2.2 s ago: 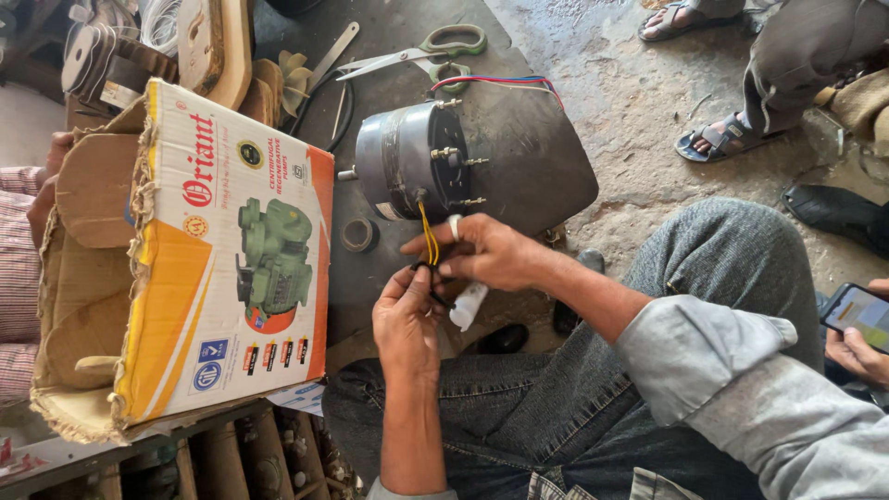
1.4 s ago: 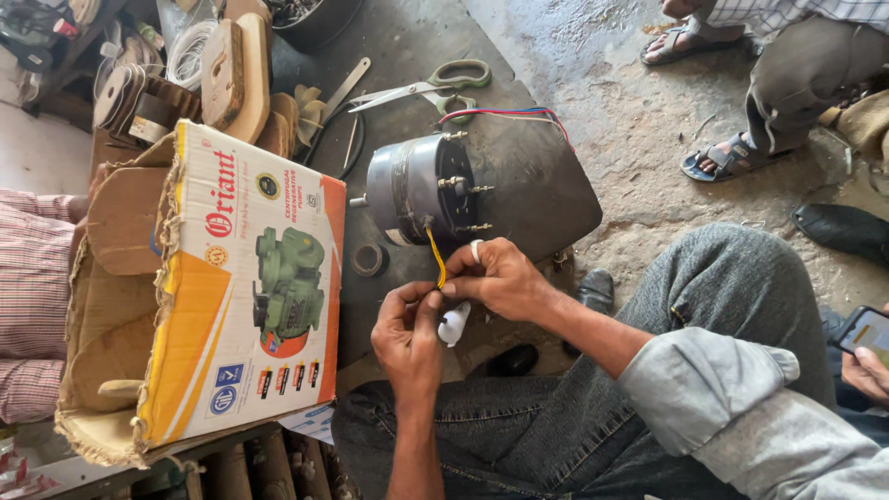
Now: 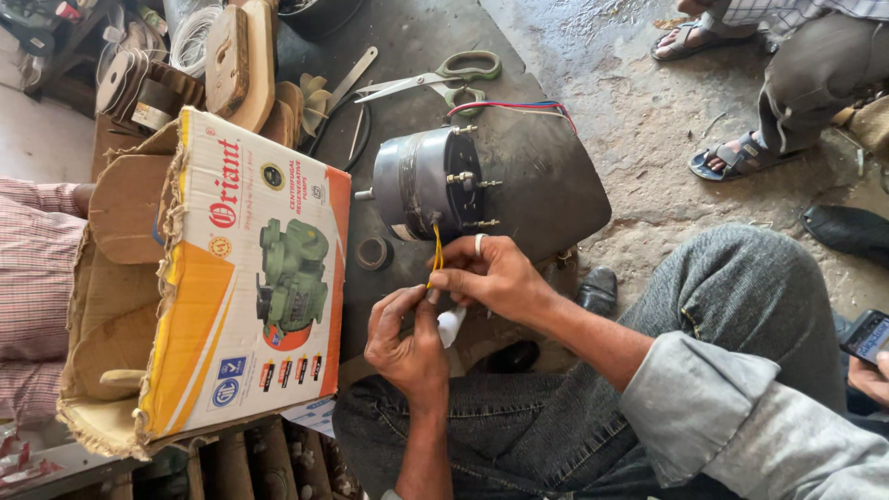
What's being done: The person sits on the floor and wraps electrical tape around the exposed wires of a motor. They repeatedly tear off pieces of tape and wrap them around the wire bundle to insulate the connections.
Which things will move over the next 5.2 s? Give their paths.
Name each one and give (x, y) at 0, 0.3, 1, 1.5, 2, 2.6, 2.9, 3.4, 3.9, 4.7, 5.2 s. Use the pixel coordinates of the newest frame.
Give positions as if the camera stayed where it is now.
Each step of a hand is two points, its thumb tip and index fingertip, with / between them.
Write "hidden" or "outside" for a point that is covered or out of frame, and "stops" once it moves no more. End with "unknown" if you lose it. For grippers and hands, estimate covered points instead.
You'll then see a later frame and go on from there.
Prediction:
white cylindrical capacitor: (450, 326) (468, 317) (505, 319) (488, 313) (492, 314) (481, 302) (463, 289) hidden hidden (502, 331) (494, 337)
yellow wires with black sleeve: (436, 269) (446, 261) (448, 257) (427, 256) (430, 260) (422, 255) (416, 253) (419, 251) (430, 264) (422, 258) (419, 268)
left hand: (431, 293)/(422, 287) (429, 284)/(434, 279) (454, 279)/(468, 274) (442, 263)/(431, 268) (444, 260)/(437, 269) (419, 252)/(421, 251) (407, 250)/(409, 248) (415, 256)/(410, 252) (416, 267)/(409, 259) (401, 257)/(404, 255) (397, 258)/(401, 256)
right hand: (441, 274)/(438, 272) (446, 266)/(440, 267) (446, 257)/(444, 267) (555, 173)/(525, 148) (566, 176)/(539, 129) (463, 295)/(461, 266) (449, 292)/(448, 264) (452, 275)/(452, 262) (453, 277)/(457, 267) (457, 265)/(458, 263) (451, 281)/(446, 282)

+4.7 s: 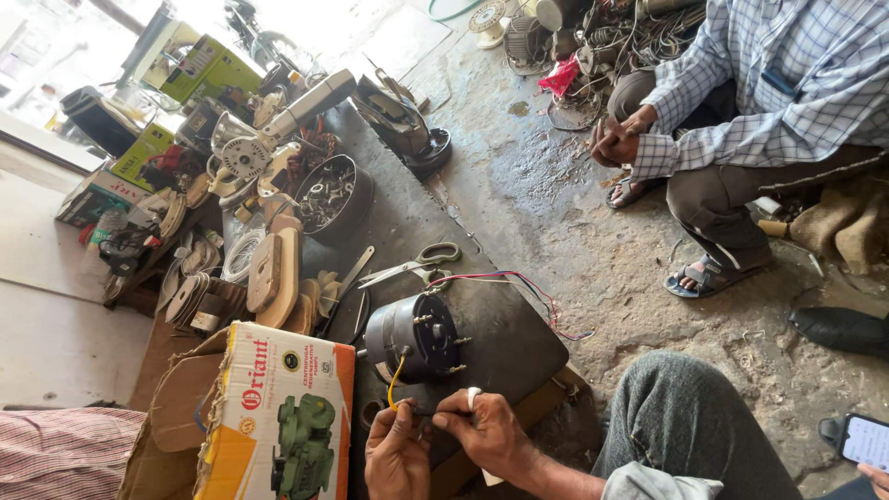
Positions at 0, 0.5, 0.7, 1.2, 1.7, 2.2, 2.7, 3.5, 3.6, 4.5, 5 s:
white cylindrical capacitor: (492, 476) (487, 483) (490, 485) (490, 486) (487, 494) (485, 489) (486, 485) (486, 484) (484, 489) (484, 497) (491, 486)
left hand: (397, 411)/(401, 408) (394, 413)/(397, 410) (395, 412)/(398, 410) (407, 412)/(410, 403) (409, 421)/(427, 415) (400, 417)/(414, 416) (403, 415)/(413, 408) (407, 412)/(415, 405) (405, 413)/(412, 404) (399, 411)/(411, 410) (389, 405)/(406, 403)
right hand: (437, 418)/(440, 415) (438, 432)/(435, 432) (434, 429)/(431, 425) (437, 427)/(438, 421) (435, 438)/(430, 433) (434, 437)/(433, 449) (434, 435)/(434, 445) (434, 441)/(432, 436) (435, 441)/(433, 436) (434, 452)/(438, 439) (445, 429)/(443, 421)

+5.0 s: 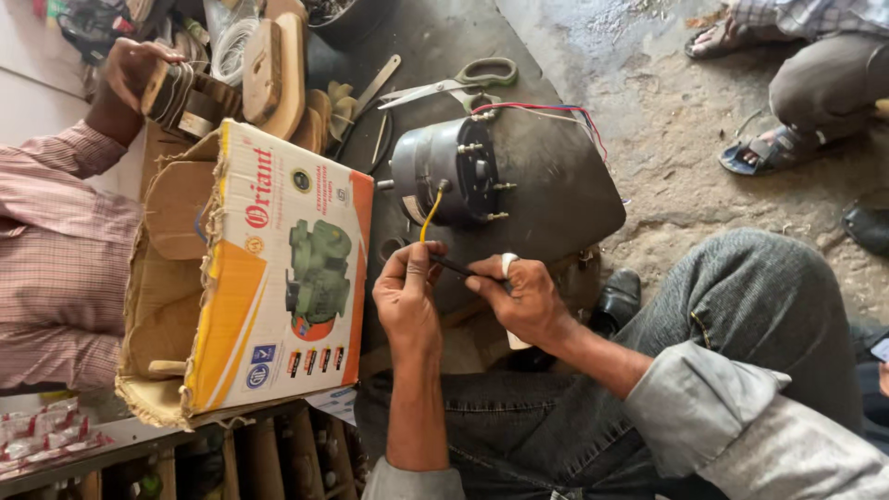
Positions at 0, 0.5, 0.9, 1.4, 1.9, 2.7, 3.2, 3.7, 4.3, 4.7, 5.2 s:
white cylindrical capacitor: (517, 340) (506, 332) (522, 338) (514, 342) (494, 327) (510, 346) (509, 352) (508, 357) (512, 347) (512, 342) hidden
left hand: (416, 249)/(434, 249) (418, 245)/(435, 248) (420, 247)/(438, 250) (413, 244)/(432, 250) (413, 244)/(429, 248) (460, 276)/(460, 251) (443, 270)/(443, 258) (430, 252)/(421, 238) (421, 255)/(436, 247) (432, 266)/(437, 254) (457, 261)/(456, 249)
right hand: (473, 282)/(470, 274) (473, 282)/(476, 271) (472, 273)/(470, 263) (472, 278)/(470, 273) (473, 282)/(468, 279) (480, 286)/(479, 285) (479, 297)/(478, 269) (481, 295)/(485, 268) (487, 293)/(491, 260) (489, 294)/(483, 281) (452, 277)/(462, 236)

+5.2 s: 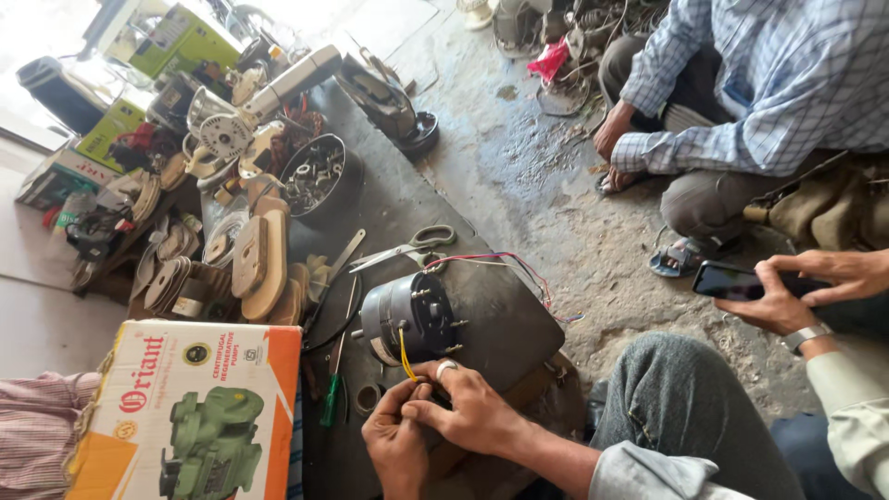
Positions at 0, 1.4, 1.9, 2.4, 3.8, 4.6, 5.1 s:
yellow wires with black sleeve: (411, 375) (426, 398) (416, 386) (413, 386) (396, 380) (406, 375) (405, 364)
left hand: (420, 388)/(419, 377) (400, 392)/(407, 389) (391, 380)/(403, 383) (393, 377)/(402, 378) (419, 398)/(440, 387) (384, 384)/(403, 375) (417, 396)/(407, 378)
right hand: (410, 406)/(418, 365) (441, 423)/(439, 418) (446, 402)/(439, 405) (441, 407)/(441, 394) (441, 412)/(437, 410) (443, 416)/(444, 412) (432, 413)/(435, 413)

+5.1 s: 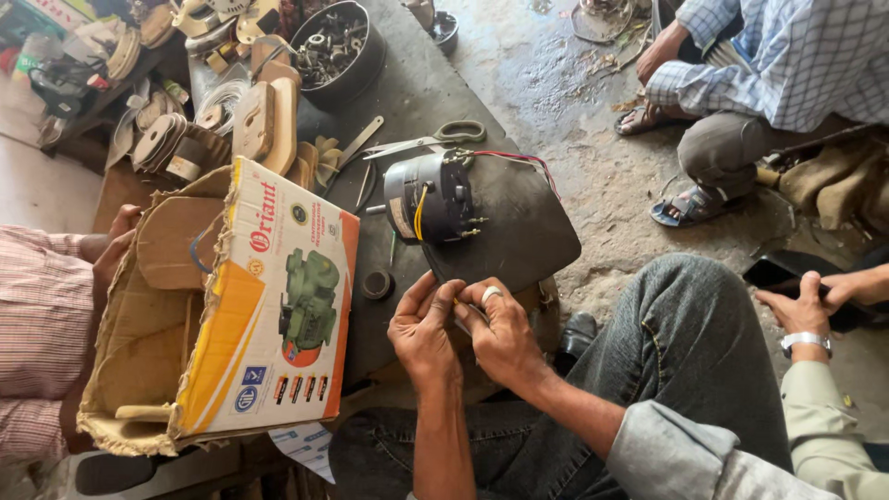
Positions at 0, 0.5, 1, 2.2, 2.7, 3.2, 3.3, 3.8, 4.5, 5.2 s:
white cylindrical capacitor: hidden hidden hidden hidden (470, 329) (495, 326) stops
yellow wires with black sleeve: (431, 260) (438, 253) (437, 269) (445, 243) (436, 262) (464, 268) stops
roll of black electrical tape: (376, 285) (376, 285) (376, 285) (376, 285) (376, 285) (376, 285) (376, 285) (359, 191) (395, 113) (384, 125)
left hand: (447, 286)/(436, 271) (447, 278)/(439, 262) (420, 239)/(423, 230) (445, 264)/(466, 272) (431, 242)/(445, 238) (418, 324)/(388, 309) (414, 317)/(382, 302) (373, 211)/(362, 198) (373, 130)/(365, 122) (457, 330)/(432, 322)
right hand: (462, 304)/(463, 305) (466, 306)/(463, 304) (463, 308)/(463, 307) (466, 303)/(464, 300) (462, 297)/(464, 287) (461, 244)/(476, 189) (458, 254)/(470, 196) (470, 224)/(491, 179) (491, 205)/(496, 182) (513, 186)/(510, 157)

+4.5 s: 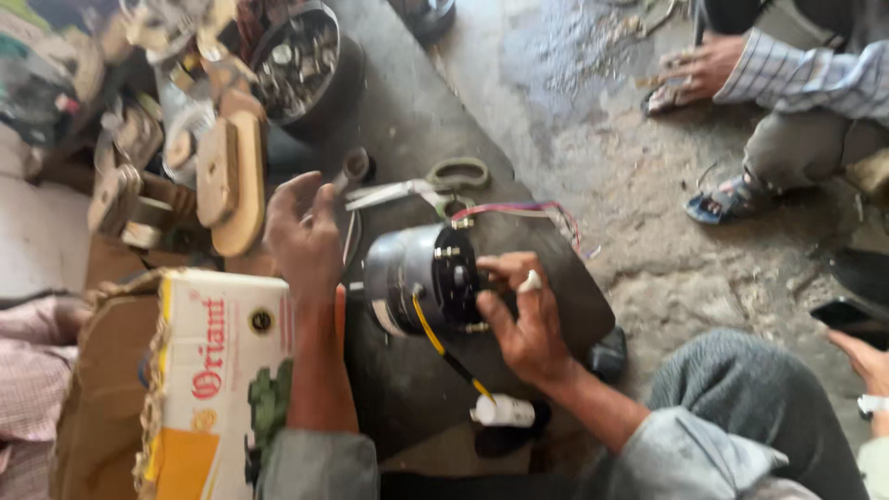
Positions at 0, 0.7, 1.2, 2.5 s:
dark grey electric motor: (421, 281) (421, 281) (425, 267) (401, 283)
white cylindrical capacitor: (504, 412) (504, 412) (497, 403) (282, 235)
yellow wires with black sleeve: (456, 364) (456, 364) (438, 357) (286, 250)
left hand: (329, 202)/(320, 191) (456, 444)/(425, 437) (448, 301)/(382, 220) (265, 255)/(244, 211)
right hand: (482, 299)/(485, 267) (508, 261)/(501, 228) (517, 221)/(519, 211) (531, 342)/(534, 332)

